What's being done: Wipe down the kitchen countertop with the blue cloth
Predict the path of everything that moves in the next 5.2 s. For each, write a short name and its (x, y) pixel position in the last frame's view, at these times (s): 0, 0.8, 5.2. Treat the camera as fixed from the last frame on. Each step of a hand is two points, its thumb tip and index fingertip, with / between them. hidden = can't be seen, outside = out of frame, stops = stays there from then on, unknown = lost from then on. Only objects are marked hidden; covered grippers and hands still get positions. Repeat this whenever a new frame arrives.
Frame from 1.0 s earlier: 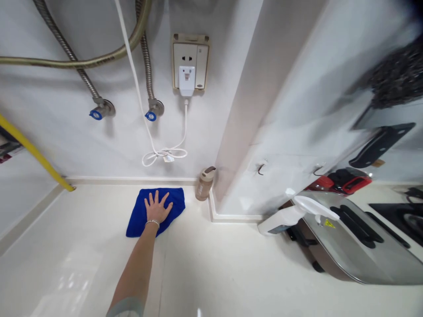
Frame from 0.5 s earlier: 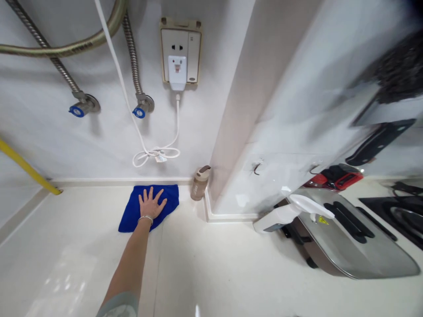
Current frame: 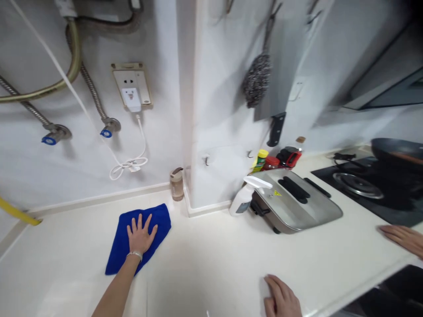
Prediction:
blue cloth: (137, 236) (219, 300) (259, 271)
left hand: (154, 228)/(149, 216) (230, 288)/(226, 264) (256, 296)/(248, 277)
right hand: (271, 298)/(266, 281) (257, 294)/(253, 273) (258, 257)/(251, 239)

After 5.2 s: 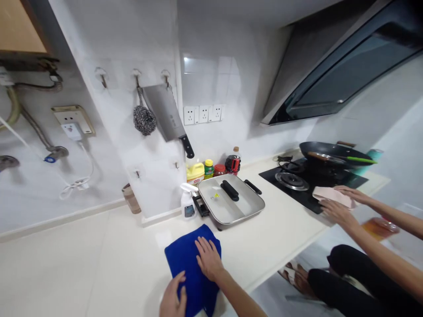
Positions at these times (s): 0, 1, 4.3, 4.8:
blue cloth: (194, 269) (188, 300) (179, 296) (254, 264)
left hand: (182, 290)/(183, 276) (177, 293)/(181, 287) unknown
right hand: (196, 257)/(194, 242) (210, 281)/(206, 275) (179, 307)/(178, 277) (250, 267)/(252, 251)

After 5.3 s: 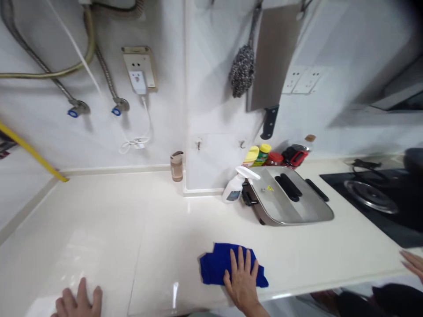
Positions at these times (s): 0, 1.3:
blue cloth: (232, 266) (157, 199)
left hand: (96, 288)/(82, 280) (92, 300)/(80, 288)
right hand: (229, 269)/(233, 249) (153, 203)/(154, 191)

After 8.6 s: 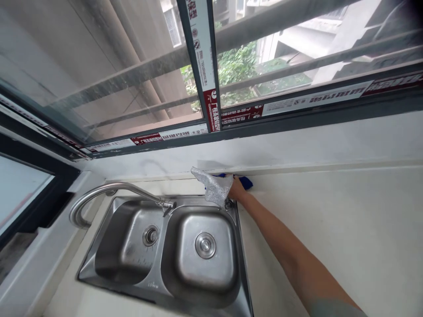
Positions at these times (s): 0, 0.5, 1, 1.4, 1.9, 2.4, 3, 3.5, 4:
blue cloth: hidden (258, 193) (265, 247) outside (274, 307) (254, 230) (247, 196) (250, 213) (258, 269)

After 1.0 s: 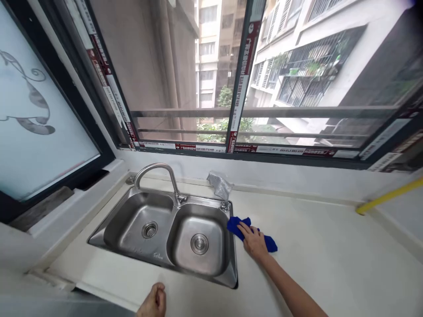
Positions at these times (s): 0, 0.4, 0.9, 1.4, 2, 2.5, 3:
blue cloth: (251, 234) (257, 279) (253, 270) (245, 223) (242, 202) (243, 212) (245, 245)
left hand: (158, 291)/(162, 288) (153, 289)/(159, 285) (149, 280)/(152, 279) (149, 282)/(151, 282) (148, 285)/(149, 286) (148, 284)/(151, 285) (151, 283)/(154, 282)
right hand: (248, 239)/(237, 225) (253, 292)/(240, 270) (240, 279)/(231, 266) (234, 230)/(229, 227) (234, 210)/(230, 208) (234, 218)/(231, 216) (236, 255)/(231, 251)

